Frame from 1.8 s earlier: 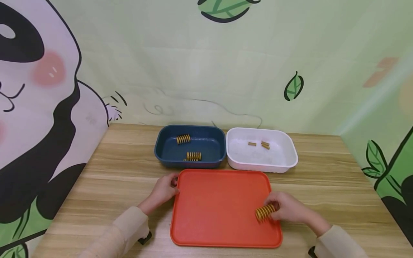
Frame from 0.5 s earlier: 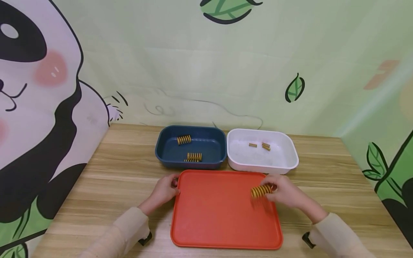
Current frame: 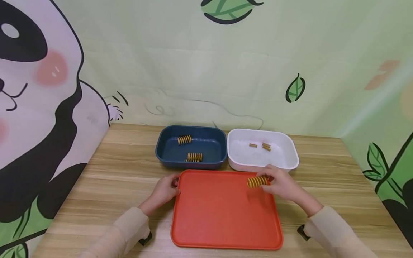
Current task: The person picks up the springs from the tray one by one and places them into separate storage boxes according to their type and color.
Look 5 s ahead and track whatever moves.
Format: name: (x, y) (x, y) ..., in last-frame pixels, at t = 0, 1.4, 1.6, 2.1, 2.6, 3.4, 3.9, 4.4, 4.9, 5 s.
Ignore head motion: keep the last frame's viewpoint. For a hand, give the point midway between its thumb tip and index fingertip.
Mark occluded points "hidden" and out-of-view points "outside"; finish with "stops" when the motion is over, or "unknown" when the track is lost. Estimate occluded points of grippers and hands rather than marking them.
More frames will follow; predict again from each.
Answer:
large yellow coil spring: (257, 181) (245, 165) (243, 163) (238, 158) (232, 154) (222, 152) (219, 151) (215, 151) stops
right hand: (252, 178) (242, 163) (240, 161) (235, 156) (229, 153) (220, 151) (216, 150) (212, 149) stops

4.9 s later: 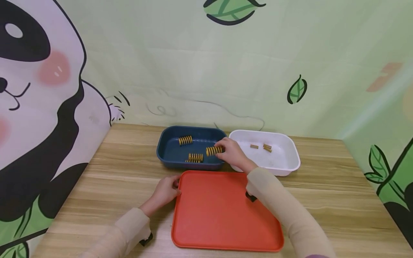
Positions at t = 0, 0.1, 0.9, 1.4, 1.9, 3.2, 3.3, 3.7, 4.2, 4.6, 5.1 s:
large yellow coil spring: (214, 150) (214, 150) (211, 146) (207, 145) (205, 145) (201, 147) (200, 148) (201, 149) stops
right hand: (212, 149) (212, 148) (208, 145) (205, 143) (203, 144) (199, 145) (199, 146) (199, 148) stops

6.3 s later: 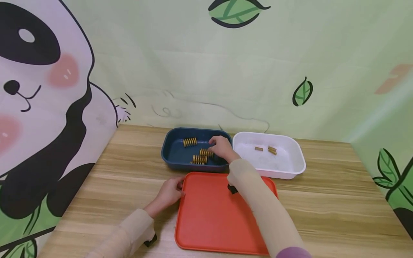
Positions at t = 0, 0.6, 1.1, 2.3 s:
left hand: (184, 181) (185, 173) (182, 154) unknown
right hand: (206, 145) (208, 144) (219, 139) unknown

